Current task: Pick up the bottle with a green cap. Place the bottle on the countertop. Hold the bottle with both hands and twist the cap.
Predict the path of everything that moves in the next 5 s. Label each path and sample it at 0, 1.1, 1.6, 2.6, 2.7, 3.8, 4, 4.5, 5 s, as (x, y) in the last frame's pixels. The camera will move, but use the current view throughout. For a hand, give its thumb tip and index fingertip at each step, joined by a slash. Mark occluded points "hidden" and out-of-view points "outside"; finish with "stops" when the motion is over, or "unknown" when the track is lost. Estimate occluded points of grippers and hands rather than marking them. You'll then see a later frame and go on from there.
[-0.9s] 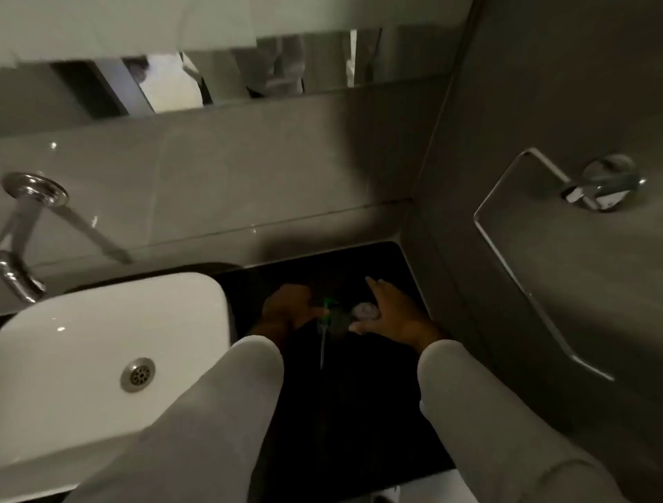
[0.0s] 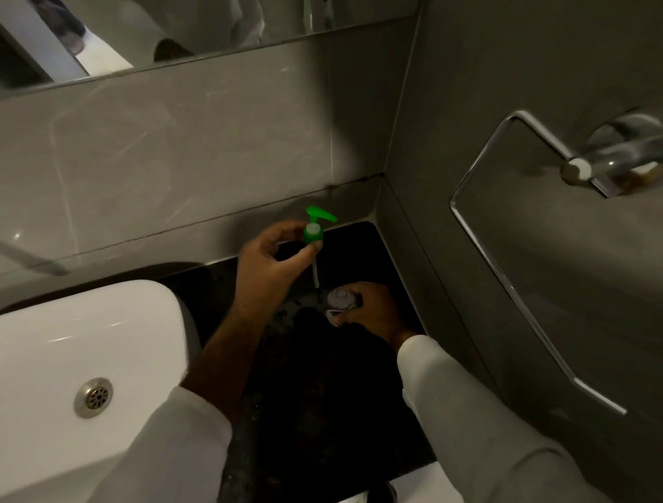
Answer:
green pump cap with tube: (314, 229) (336, 284) (335, 291) (333, 290) (332, 287) (335, 292) (334, 290) (332, 288) (333, 296)
left hand: (318, 245)/(312, 227) (337, 296)/(333, 277) (341, 294)/(338, 284) (340, 311)/(339, 281) (346, 302)/(323, 277) (340, 307)/(329, 289) (344, 304)/(324, 299) (339, 306)/(326, 293) (331, 291)/(339, 283)
right hand: (336, 321)/(337, 295) (334, 313)/(332, 300) (335, 308)/(335, 302) (332, 315)/(335, 300) (331, 313)/(334, 305) (329, 316)/(333, 302) stops

